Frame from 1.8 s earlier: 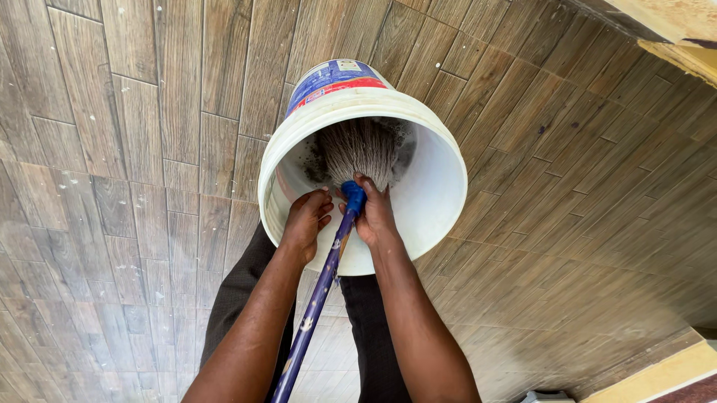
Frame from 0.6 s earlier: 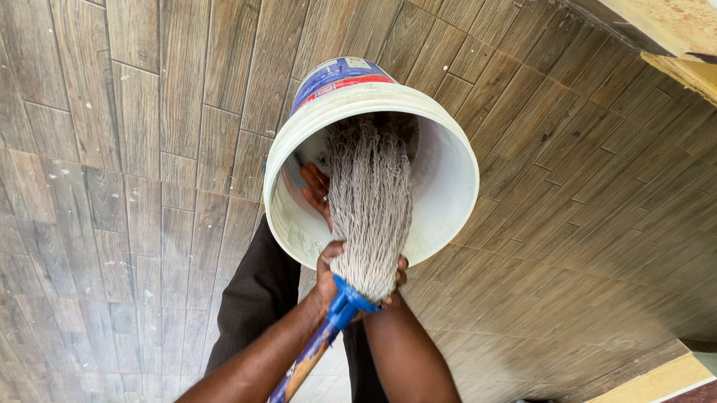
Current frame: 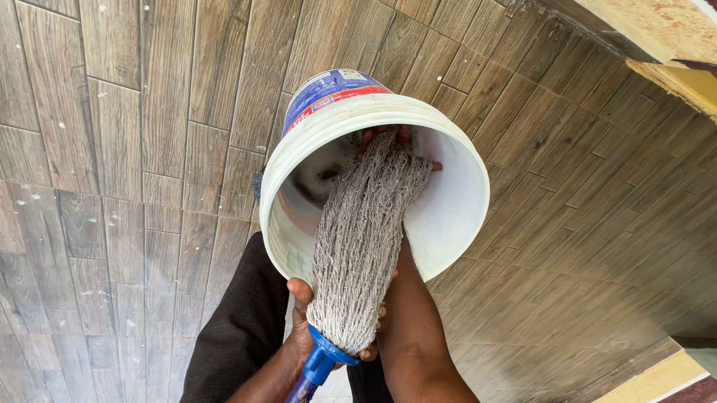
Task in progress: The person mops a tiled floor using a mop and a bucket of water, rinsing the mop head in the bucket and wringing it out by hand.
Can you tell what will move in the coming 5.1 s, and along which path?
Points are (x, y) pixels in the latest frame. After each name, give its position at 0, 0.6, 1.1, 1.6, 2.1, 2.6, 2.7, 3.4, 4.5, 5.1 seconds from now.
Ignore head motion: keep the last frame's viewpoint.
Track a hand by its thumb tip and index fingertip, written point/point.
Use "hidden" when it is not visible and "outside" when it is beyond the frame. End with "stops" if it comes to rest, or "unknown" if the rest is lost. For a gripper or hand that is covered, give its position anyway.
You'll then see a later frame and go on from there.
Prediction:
string mop with purple handle: (336, 334) (387, 328) (382, 305) (377, 347) (355, 382) (393, 375) (390, 370) (392, 309) (389, 304) outside
left hand: (291, 280)/(378, 270) (412, 298)/(400, 280) (399, 277)/(354, 234) (380, 311)/(398, 288) (341, 323)/(407, 328) (408, 351)/(403, 289) (416, 348)/(400, 284) (412, 278)/(380, 242) (405, 270)/(374, 246) (386, 379)/(366, 316)
right hand: (385, 172)/(357, 156) (373, 146)/(386, 125) (354, 145)/(363, 115) (414, 153)/(402, 145) (424, 190)/(395, 170) (431, 180)/(450, 157) (421, 184)/(444, 157) (384, 156)/(400, 146) (373, 157)/(385, 152) (401, 206)/(402, 177)

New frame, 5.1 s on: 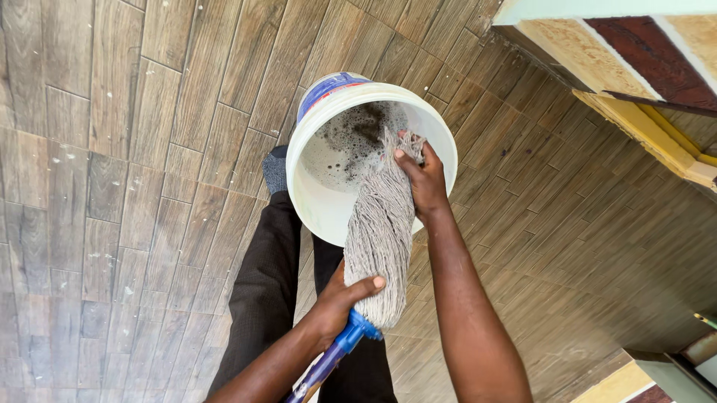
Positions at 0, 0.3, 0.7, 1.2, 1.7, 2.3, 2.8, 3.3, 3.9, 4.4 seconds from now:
string mop with purple handle: (363, 321) (361, 361) (324, 325) (302, 339) (359, 328) (412, 316) (460, 343) outside outside outside
white plastic bucket with blue and red label: (369, 159) (369, 159) (354, 167) (338, 121) (368, 189) (387, 185) (407, 152) (378, 190) stops
left hand: (382, 281)/(365, 251) (377, 311)/(375, 283) (331, 265)/(336, 252) (298, 282)/(311, 267) (379, 271)/(373, 269) (468, 286)/(426, 261) (516, 329)/(466, 295) outside/(533, 343) outside outside
right hand: (397, 151)/(398, 134) (415, 200)/(401, 188) (390, 220)/(421, 221) (375, 204)/(370, 196) (389, 261)/(381, 257) (421, 273)/(417, 264) (454, 263)/(450, 252) (513, 382)/(514, 363) outside outside

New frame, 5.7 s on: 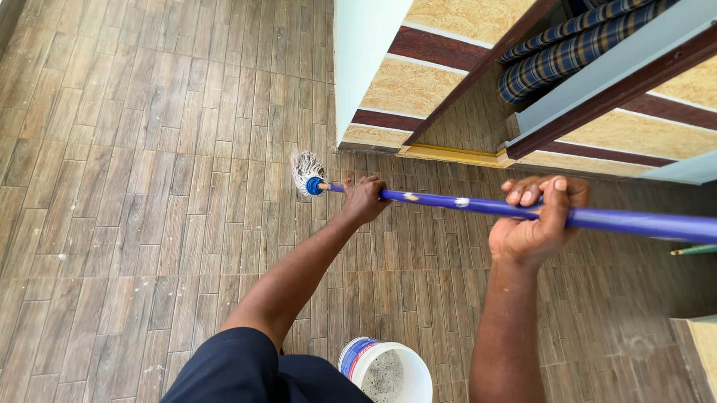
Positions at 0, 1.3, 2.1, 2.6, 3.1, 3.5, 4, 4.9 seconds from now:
string mop with purple handle: (339, 189) (221, 229) (346, 156) (428, 172) (390, 162) (348, 170) (349, 164) (420, 144)
left hand: (394, 199)/(386, 197) (259, 210)/(264, 218) (367, 152)/(366, 158) (443, 165)/(428, 169) (393, 166)/(388, 168) (363, 178)/(357, 178) (364, 173)/(358, 171) (437, 161)/(433, 161)
right hand: (556, 183)/(543, 195) (333, 179)/(346, 183) (479, 137)/(483, 147) (573, 144)/(566, 141) (538, 169)/(539, 171) (480, 193)/(489, 193) (480, 193)/(489, 195) (567, 158)/(566, 166)

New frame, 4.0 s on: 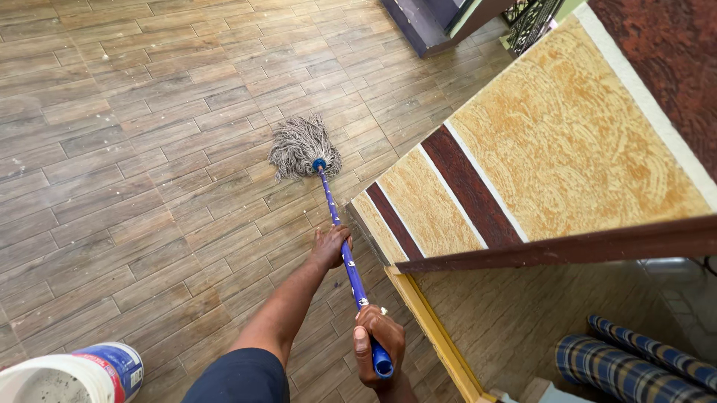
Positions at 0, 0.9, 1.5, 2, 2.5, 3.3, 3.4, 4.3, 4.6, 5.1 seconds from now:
string mop with purple handle: (332, 204) (400, 260) (408, 249) (356, 207) (422, 262) (393, 228) (395, 224) (395, 236) (391, 253) (341, 245)
left hand: (350, 240)/(349, 234) (410, 302)/(409, 299) (426, 307)/(420, 305) (364, 257)/(359, 255) (426, 312)/(425, 309) (394, 273)/(384, 270) (399, 269)/(388, 268) (419, 269)/(416, 265) (419, 303)/(415, 302) (360, 282)/(357, 281)
right hand: (361, 327)/(368, 342) outside outside (406, 355)/(403, 362) outside outside outside (537, 397)/outside (485, 396)/(471, 399) (416, 368)/(405, 365)

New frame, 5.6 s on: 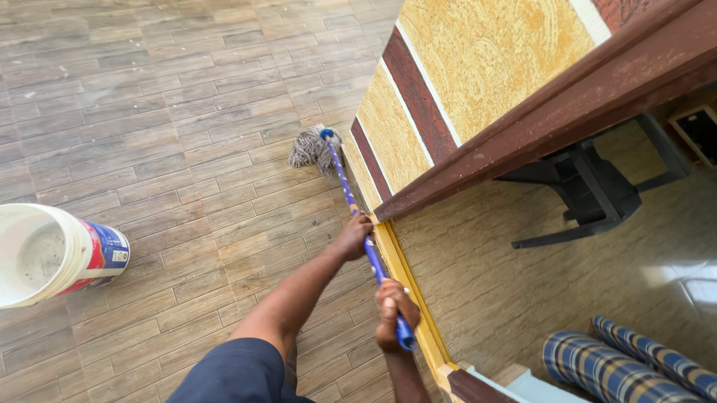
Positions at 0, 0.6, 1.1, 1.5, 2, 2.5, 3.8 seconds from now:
string mop with purple handle: (345, 186) (377, 224) (377, 260) (354, 216) (290, 160) (276, 213) (168, 99)
left hand: (371, 239)/(372, 237) (426, 268)/(421, 268) (411, 325)/(407, 321) (390, 280)/(388, 278) (321, 210)/(315, 212) (356, 248)/(342, 254) (227, 158)/(225, 156)
right hand: (391, 298)/(383, 304) (482, 371)/(472, 383) outside (441, 363)/(436, 372) (326, 260)/(323, 268) (411, 302)/(404, 331) (179, 224)/(185, 237)

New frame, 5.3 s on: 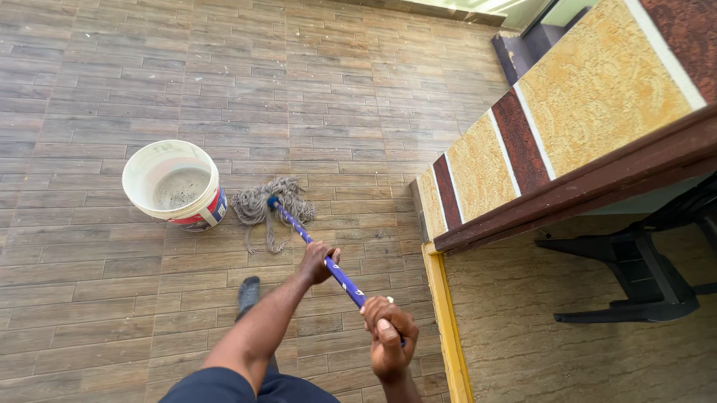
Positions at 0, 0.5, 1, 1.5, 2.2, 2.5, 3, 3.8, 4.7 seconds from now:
string mop with purple handle: (297, 226) (278, 147) (306, 139) (359, 187) (403, 232) (389, 212) (329, 141) (339, 144) (448, 331)
left hand: (337, 251)/(331, 260) (311, 191)/(305, 197) (326, 186)/(323, 188) (382, 234)/(377, 237) (404, 291)/(403, 288) (388, 275)/(391, 273) (337, 202)/(333, 202) (356, 205)/(349, 204) (409, 381)/(406, 373)
right hand: (382, 324)/(381, 334) (312, 212)/(311, 224) (327, 189)/(326, 203) (401, 244)/(394, 257) (391, 307)/(381, 317) (371, 282)/(363, 293) (319, 175)/(314, 186) (336, 182)/(327, 201) outside

